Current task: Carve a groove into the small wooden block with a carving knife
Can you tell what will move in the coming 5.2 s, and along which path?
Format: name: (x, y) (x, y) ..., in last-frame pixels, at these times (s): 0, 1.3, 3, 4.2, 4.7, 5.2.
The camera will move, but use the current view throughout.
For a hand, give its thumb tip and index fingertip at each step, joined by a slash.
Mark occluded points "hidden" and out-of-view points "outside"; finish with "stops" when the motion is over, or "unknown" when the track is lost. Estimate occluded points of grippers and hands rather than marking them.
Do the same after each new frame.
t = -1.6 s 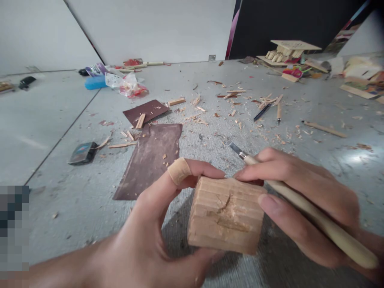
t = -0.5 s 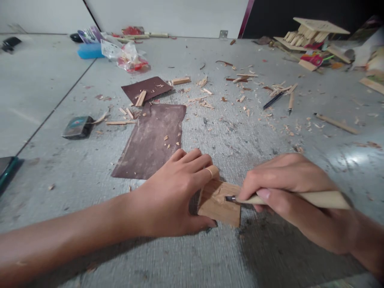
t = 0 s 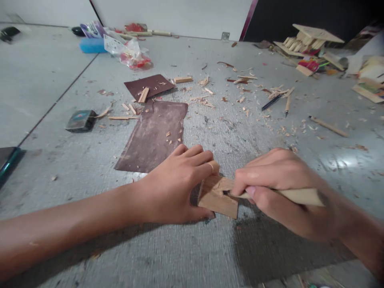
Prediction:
small wooden block: (218, 196) (219, 194) (218, 196) (219, 196) (218, 197) (213, 176)
wooden-handled carving knife: (273, 195) (274, 195) (266, 192) (267, 182) (281, 170) (288, 193)
left hand: (216, 214)/(214, 184) (216, 218)/(213, 184) (216, 214)/(213, 186) (218, 214)/(217, 184) (209, 211)/(217, 182) (204, 184)/(223, 167)
right hand: (245, 187)/(252, 209) (261, 191)/(249, 211) (237, 184)/(270, 201) (249, 175)/(243, 194) (261, 163)/(251, 179) (272, 185)/(256, 202)

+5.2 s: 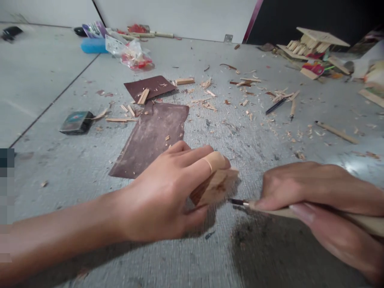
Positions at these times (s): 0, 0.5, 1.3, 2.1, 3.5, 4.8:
small wooden block: (215, 187) (195, 194) (213, 210) (213, 210) (217, 211) (220, 211)
wooden-handled carving knife: (303, 214) (322, 217) (272, 200) (269, 201) (263, 207) (273, 207)
left hand: (205, 196)/(227, 178) (180, 197)/(209, 177) (207, 235)/(205, 206) (213, 232)/(209, 212) (220, 225)/(211, 215) (225, 224)/(212, 214)
right hand: (283, 202)/(264, 221) (308, 202)/(282, 219) (260, 192)/(258, 207) (253, 204)/(255, 212) (253, 207)/(267, 220) (264, 203)/(262, 214)

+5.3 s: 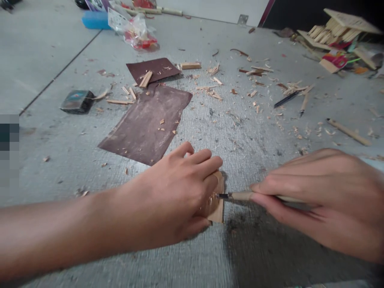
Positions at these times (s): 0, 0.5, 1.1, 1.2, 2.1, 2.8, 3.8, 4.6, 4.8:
wooden-handled carving knife: hidden hidden (262, 210) (260, 209) (247, 205) (260, 202) (253, 201) (247, 206) (247, 200)
left hand: (217, 213)/(204, 199) (218, 214)/(209, 198) (214, 212)/(207, 201) (214, 212)/(207, 199) (210, 211)/(209, 197) (206, 214)/(205, 198) (212, 214)/(212, 194) (210, 212)/(208, 197) (209, 212)/(210, 196)

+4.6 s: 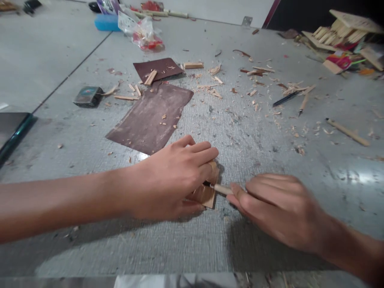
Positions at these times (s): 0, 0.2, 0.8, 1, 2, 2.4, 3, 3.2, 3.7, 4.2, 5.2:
small wooden block: (205, 188) (205, 189) (201, 149) (202, 175) (209, 183) (210, 187) stops
wooden-handled carving knife: (239, 195) (239, 190) (294, 150) (284, 156) (273, 179) (264, 186) (262, 189) (256, 188) (253, 187) (252, 174) (264, 176)
left hand: (205, 201)/(203, 187) (204, 200)/(205, 186) (192, 168)/(214, 137) (187, 185)/(211, 153) (206, 201)/(219, 167) (204, 203)/(219, 173) (205, 204)/(217, 178) (205, 205)/(211, 182) (205, 206)/(217, 178) (206, 207)/(219, 179) (216, 217)/(228, 176)
right hand: (238, 200)/(236, 206) (232, 188)/(242, 201) (293, 142)/(292, 157) (285, 148)/(285, 161) (268, 179)/(266, 181) (261, 183)/(255, 187) (249, 194)/(252, 205) (248, 192)/(256, 210) (245, 191)/(254, 210) (239, 179)/(243, 185) (256, 177)/(251, 180)

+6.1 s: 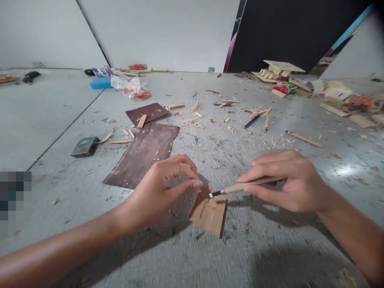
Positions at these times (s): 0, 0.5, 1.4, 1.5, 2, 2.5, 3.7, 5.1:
small wooden block: (208, 212) (210, 211) (209, 216) (208, 215) (208, 215) (208, 215) (203, 181) (221, 224)
wooden-handled carving knife: (246, 186) (246, 190) (242, 197) (239, 195) (237, 192) (247, 188) (261, 153) (265, 154)
left hand: (203, 179)/(199, 189) (209, 214)/(212, 175) (208, 238)/(213, 199) (208, 239)/(213, 200) (207, 237)/(213, 200) (217, 239)/(216, 194) (199, 198)/(202, 167) outside/(213, 182)
right hand: (243, 187)/(240, 186) (241, 190)/(240, 194) (235, 198)/(235, 202) (232, 197)/(233, 201) (230, 196)/(232, 197) (241, 190)/(239, 191) (262, 155)/(255, 148) (257, 159)/(244, 152)

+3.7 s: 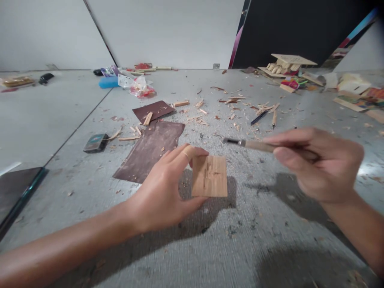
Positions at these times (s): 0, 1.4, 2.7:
small wooden block: (209, 176) (229, 215) (181, 190)
left hand: (205, 193)/(208, 162) (242, 282)/(220, 175) (161, 201)/(179, 190)
right hand: (269, 150)/(263, 143) (265, 154)/(251, 147) (263, 160)/(247, 156)

